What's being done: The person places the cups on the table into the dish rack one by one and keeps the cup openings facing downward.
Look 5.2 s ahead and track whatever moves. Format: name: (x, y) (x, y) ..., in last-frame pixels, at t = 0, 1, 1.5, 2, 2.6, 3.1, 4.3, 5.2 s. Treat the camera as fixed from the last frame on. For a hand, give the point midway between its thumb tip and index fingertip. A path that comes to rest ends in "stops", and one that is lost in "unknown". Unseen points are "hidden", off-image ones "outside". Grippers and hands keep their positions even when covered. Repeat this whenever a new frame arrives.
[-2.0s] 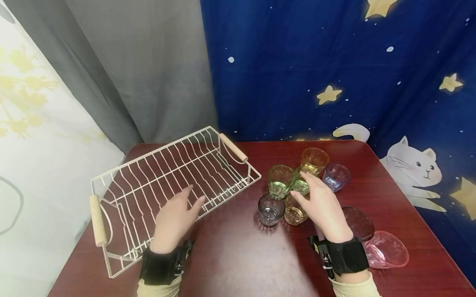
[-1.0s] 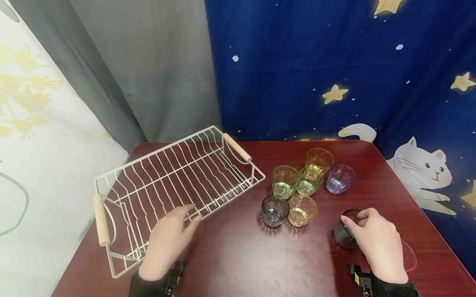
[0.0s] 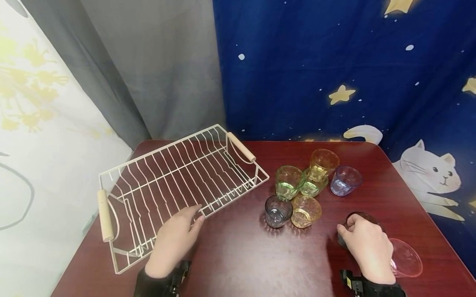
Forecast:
tall dark gray glass: (357, 229) (360, 211) (354, 199) (335, 198) (313, 195) (289, 196) (269, 197) (270, 197)
left hand: (207, 211) (205, 209) (203, 206) (208, 201) (223, 198) (243, 196) (257, 195) (254, 190)
right hand: (347, 228) (360, 212) (352, 199) (337, 199) (316, 196) (295, 199) (279, 203) (279, 205)

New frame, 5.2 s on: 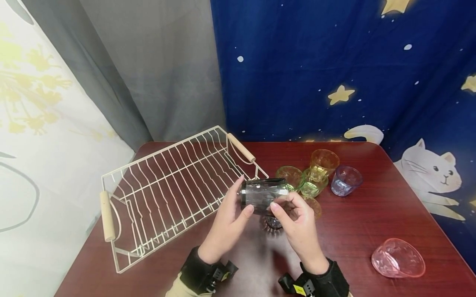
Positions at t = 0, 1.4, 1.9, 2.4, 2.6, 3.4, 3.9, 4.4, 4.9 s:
tall dark gray glass: (265, 196) (242, 200) (218, 188) (199, 180) (188, 175) (152, 170) (137, 176) (131, 178) (130, 183)
left hand: (252, 190) (231, 187) (211, 179) (192, 169) (181, 165) (147, 158) (133, 162) (129, 166) (130, 172)
right hand: (277, 204) (280, 216) (307, 208) (338, 205) (353, 210) (375, 229) (369, 233) (377, 236) (389, 241)

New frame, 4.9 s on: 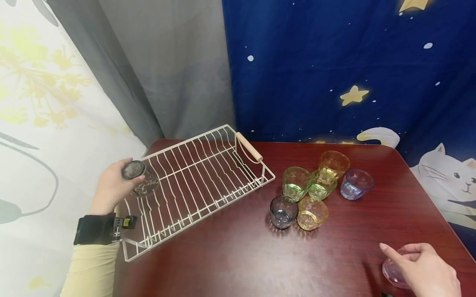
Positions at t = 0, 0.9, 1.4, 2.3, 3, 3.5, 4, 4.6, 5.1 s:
pink glass: (397, 271) (392, 265) (392, 261) (384, 231) (360, 204) (335, 196) (311, 191) (292, 192) (275, 193)
left hand: (141, 167) (143, 171) (143, 172) (143, 168) (152, 167) (168, 171) (192, 179) (219, 187) (237, 187)
right hand: (398, 248) (391, 255) (393, 256) (398, 231) (379, 208) (358, 202) (332, 201) (308, 201) (293, 201)

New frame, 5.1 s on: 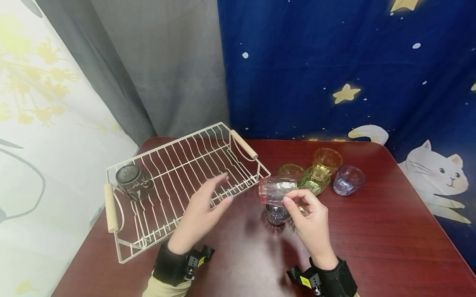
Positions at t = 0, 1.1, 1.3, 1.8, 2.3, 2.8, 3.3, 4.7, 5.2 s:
pink glass: (279, 191) (262, 194) (262, 194) (256, 191) (252, 188) (240, 180) (207, 164) (172, 158) (166, 164)
left hand: (234, 186) (254, 189) (254, 188) (250, 185) (247, 180) (236, 168) (205, 152) (172, 149) (166, 154)
right hand: (290, 198) (275, 201) (275, 201) (272, 202) (268, 205) (275, 204) (300, 201) (299, 213) (302, 215)

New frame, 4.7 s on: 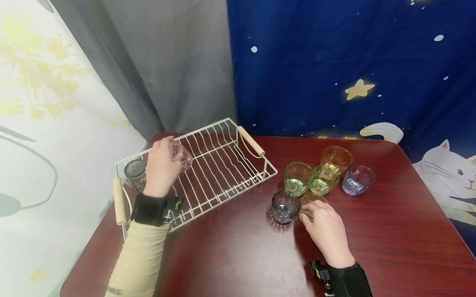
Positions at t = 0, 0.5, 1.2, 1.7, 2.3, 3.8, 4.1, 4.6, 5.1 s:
pink glass: (178, 154) (172, 160) (168, 162) (168, 164) stops
pale amber glass: (313, 207) (313, 207) (313, 207) (311, 210) (310, 211) (306, 189) (299, 194) (287, 197) (279, 203)
left hand: (179, 146) (173, 150) (170, 154) (169, 155) (175, 153) (230, 169) (238, 174) (253, 182) (262, 187)
right hand: (306, 213) (309, 215) (309, 216) (308, 215) (310, 214) (313, 196) (306, 199) (292, 203) (286, 211)

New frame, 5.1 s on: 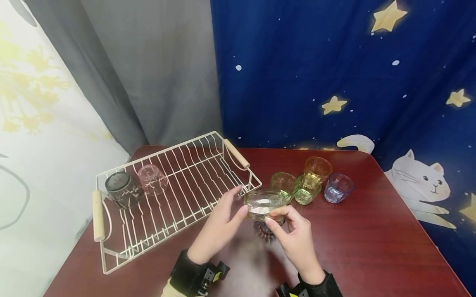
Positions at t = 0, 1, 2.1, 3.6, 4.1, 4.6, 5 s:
pale amber glass: (265, 205) (255, 202) (249, 195) (213, 155) (202, 151) (196, 152) (190, 154)
left hand: (249, 196) (248, 194) (248, 187) (216, 144) (205, 141) (199, 142) (192, 144)
right hand: (272, 217) (264, 216) (262, 217) (266, 212) (264, 219) (266, 222) (267, 224)

